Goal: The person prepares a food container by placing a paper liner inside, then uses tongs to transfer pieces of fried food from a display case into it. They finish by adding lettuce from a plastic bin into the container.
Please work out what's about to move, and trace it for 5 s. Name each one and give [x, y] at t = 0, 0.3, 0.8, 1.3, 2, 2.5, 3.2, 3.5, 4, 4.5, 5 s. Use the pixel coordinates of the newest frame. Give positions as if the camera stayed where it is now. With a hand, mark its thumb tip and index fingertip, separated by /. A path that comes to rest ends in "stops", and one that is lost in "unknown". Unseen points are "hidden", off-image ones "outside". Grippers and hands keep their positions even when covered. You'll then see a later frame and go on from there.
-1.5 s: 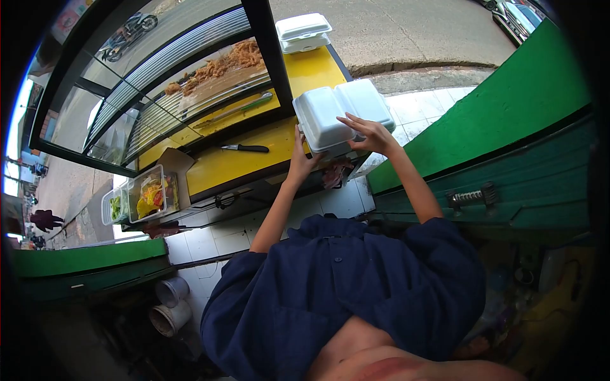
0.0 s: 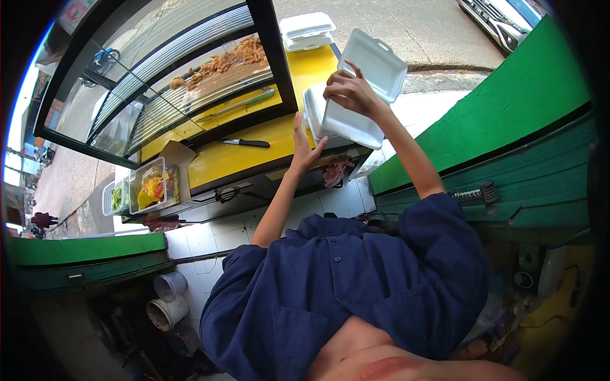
white foam clamshell container: [362, 90] [346, 110] [291, 153] [175, 214] [143, 205] [150, 200] [207, 169] [216, 148] [219, 146] [215, 146] [220, 149]
brown paper liner: [178, 156] [178, 156] [178, 156] [178, 156] [170, 163] [174, 155] [227, 134] [227, 175] [228, 171] [227, 167] [228, 164]
left hand: [325, 138]/[298, 113] [333, 142]/[302, 104] [282, 185]/[254, 167] [167, 230]/[155, 232] [137, 220]/[132, 219] [142, 214]/[136, 212] [191, 177]/[189, 175] [198, 162]/[199, 156] [195, 155]/[202, 150] [210, 173]/[205, 163] [235, 179]/[228, 166]
right hand: [329, 97]/[329, 98] [320, 129]/[310, 130] [321, 142]/[317, 127] [204, 164]/[202, 156] [179, 159]/[176, 151] [182, 146]/[183, 145] [250, 135]/[251, 137] [242, 164]/[256, 159] [244, 161]/[253, 161] [245, 159]/[253, 158] [244, 159]/[248, 152]

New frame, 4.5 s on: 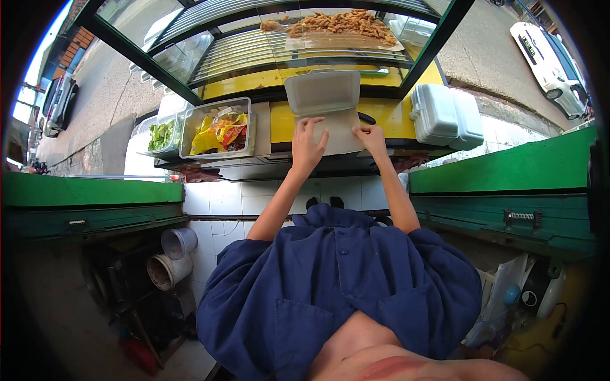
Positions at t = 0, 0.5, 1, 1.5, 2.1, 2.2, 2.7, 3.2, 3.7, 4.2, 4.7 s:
white foam clamshell container: [324, 105] [325, 110] [323, 110] [324, 109] [324, 110] [325, 110] [324, 110] [320, 112] [328, 127] [301, 132] [302, 134]
brown paper liner: [336, 131] [333, 128] [328, 126] [326, 131] [328, 130] [329, 131] [328, 131] [327, 134] [334, 151] [315, 157] [312, 157]
sliding glass panel: [356, 33] [356, 33] [356, 33] [356, 33] [356, 33] [356, 33] [356, 33] [356, 33] [356, 33] [343, 30] [335, 30]
left hand: [328, 132]/[321, 119] [339, 146]/[334, 130] [327, 147]/[319, 131] [317, 144]/[311, 130] [290, 133]/[291, 127] [287, 133]/[289, 126] [302, 117]/[300, 101] [300, 115]/[290, 98] [307, 132]/[290, 113] [282, 142]/[258, 125] [283, 139]/[262, 120]
right hand: [353, 129]/[358, 130] [354, 128]/[358, 123] [341, 138]/[336, 125] [325, 140]/[321, 124] [313, 147]/[307, 127] [311, 146]/[307, 127] [311, 150]/[306, 134] [343, 99]/[341, 84] [410, 36]/[411, 32] [344, 20]/[349, 12] [391, 28]/[386, 23]

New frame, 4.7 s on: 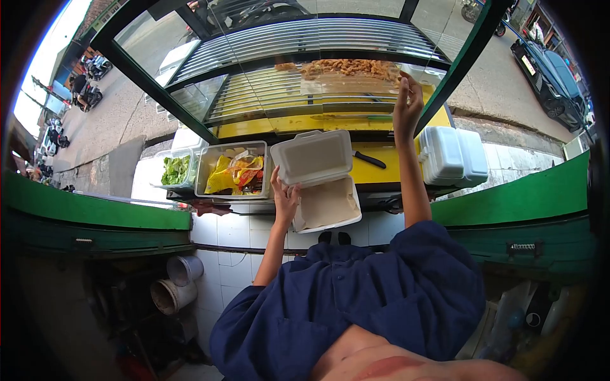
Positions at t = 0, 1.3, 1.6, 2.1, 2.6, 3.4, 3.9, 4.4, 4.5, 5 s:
white foam clamshell container: [316, 181] [314, 173] [313, 171] [315, 172] [327, 172] [322, 174] [326, 176] [327, 177] [326, 175] [327, 172]
brown paper liner: [326, 204] [324, 195] [323, 194] [326, 196] [335, 196] [331, 199] [334, 200] [335, 200] [334, 199] [335, 194]
metal tongs with green handle: [357, 117] [357, 117] [357, 117] [368, 126] [405, 139] [408, 161] [401, 113] [382, 81] [379, 79] [388, 90]
sliding glass panel: [349, 76] [262, 83] stops
left hand: [298, 185]/[279, 167] [296, 177]/[275, 160] [295, 177]/[273, 160] [298, 177]/[274, 160] [308, 176]/[286, 156] [305, 179]/[283, 159] [309, 180]/[287, 160] [310, 180]/[289, 160] [309, 178]/[288, 158] [310, 175]/[290, 155]
right hand: [405, 81]/[401, 74] [322, 105]/[316, 91] [371, 135]/[370, 129] [365, 129]/[371, 124] [381, 162]/[387, 150] [405, 165]/[406, 146] [395, 118]/[404, 106] [381, 76]/[382, 74] [378, 76]/[379, 75] [389, 88]/[386, 80]

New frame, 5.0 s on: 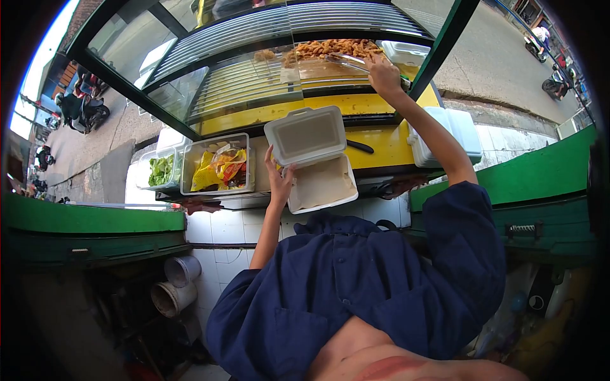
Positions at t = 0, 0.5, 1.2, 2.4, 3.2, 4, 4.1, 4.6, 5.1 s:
white foam clamshell container: [312, 160] [315, 164] [314, 164] [335, 150] stops
brown paper liner: [321, 183] [324, 188] [324, 188] [341, 179] [338, 172] stops
metal tongs with green handle: [365, 67] [365, 66] [361, 67] [371, 172] [377, 85] [368, 56] [372, 56] [366, 63] [360, 56]
fried food piece: hidden hidden [330, 56] [323, 168] stops
left hand: [294, 164]/[272, 145] [297, 168]/[274, 149] [296, 169]/[275, 150] [309, 149]/[299, 131] [303, 150]/[293, 132] stops
right hand: [372, 70]/[367, 61] [368, 71]/[368, 62] [368, 72]/[362, 60] [382, 169]/[368, 151] [380, 95]/[381, 73] [374, 63]/[368, 49] [378, 65]/[372, 50] [369, 72]/[371, 64] [366, 62]/[363, 56]

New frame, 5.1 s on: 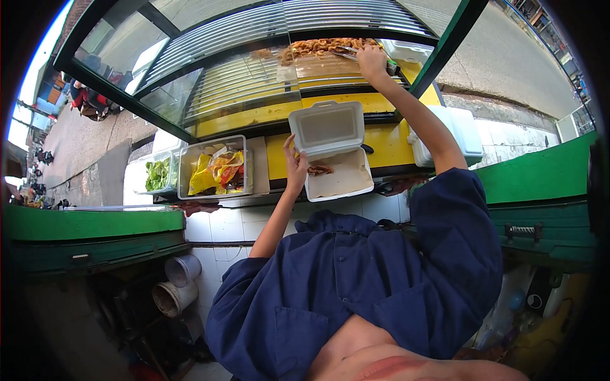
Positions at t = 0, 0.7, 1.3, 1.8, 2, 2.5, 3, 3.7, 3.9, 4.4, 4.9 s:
metal tongs with green handle: [359, 56] [365, 77] [367, 172] [372, 163] [384, 118] [367, 63] [361, 59] [354, 49] [353, 48] [360, 61] [375, 162]
fried food piece: hidden [325, 67] [322, 180] [315, 181] stops
fried food piece: hidden hidden hidden hidden hidden hidden hidden [324, 52] [322, 51] [322, 54] [330, 175]
right hand: [365, 59]/[362, 54] [377, 84]/[365, 68] [382, 178]/[365, 165] [392, 173]/[379, 154] [398, 137]/[395, 114] [370, 66]/[367, 57] [367, 63]/[360, 51] [362, 48]/[351, 41] [359, 48]/[349, 41] [368, 66]/[357, 53] [395, 162]/[376, 153]

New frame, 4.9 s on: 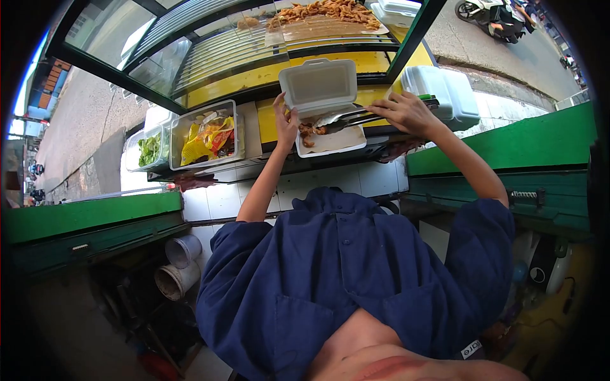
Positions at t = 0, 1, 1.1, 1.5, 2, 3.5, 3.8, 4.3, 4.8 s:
white foam clamshell container: [323, 109] [323, 111] [323, 111] [323, 111] [324, 111] [310, 124] [246, 177] [157, 241] [118, 211]
brown paper liner: [334, 137] [334, 134] [334, 134] [334, 134] [335, 134] [330, 147] [275, 190] [176, 242] [132, 214]
metal tongs with green handle: [367, 115] [386, 36] [390, 30] [387, 27] [384, 37] [356, 101] [299, 118] [152, 148] [141, 140]
fried food piece: [307, 129] [309, 129] [309, 130] [309, 130] [310, 130] [299, 146] [247, 201] [167, 257] [124, 226]
fried food piece: [308, 142] [309, 143] [309, 144] [309, 145] [309, 145] [306, 168] [261, 219] [179, 265] [133, 235]
fried food piece: [320, 130] [316, 133] [316, 132] [316, 132] [317, 132] [306, 145] [253, 197] [169, 253] [127, 222]
fried food piece: hidden hidden hidden hidden [349, 18] [304, 157] [256, 210] [174, 262] [129, 231]
left hand: [295, 110]/[284, 92] [295, 112]/[283, 96] [296, 113]/[283, 96] [297, 112]/[283, 96] [297, 113]/[283, 96] [284, 136]/[268, 119] [228, 199]/[206, 193] [156, 261]/[144, 262] [115, 228]/[106, 227]
right hand: [388, 115]/[367, 105] [394, 46]/[392, 33] [397, 42]/[397, 33] [384, 36]/[384, 30] [390, 44]/[384, 28] [384, 118]/[376, 94] [326, 143]/[319, 112] [167, 152]/[153, 137] [147, 140]/[143, 133]

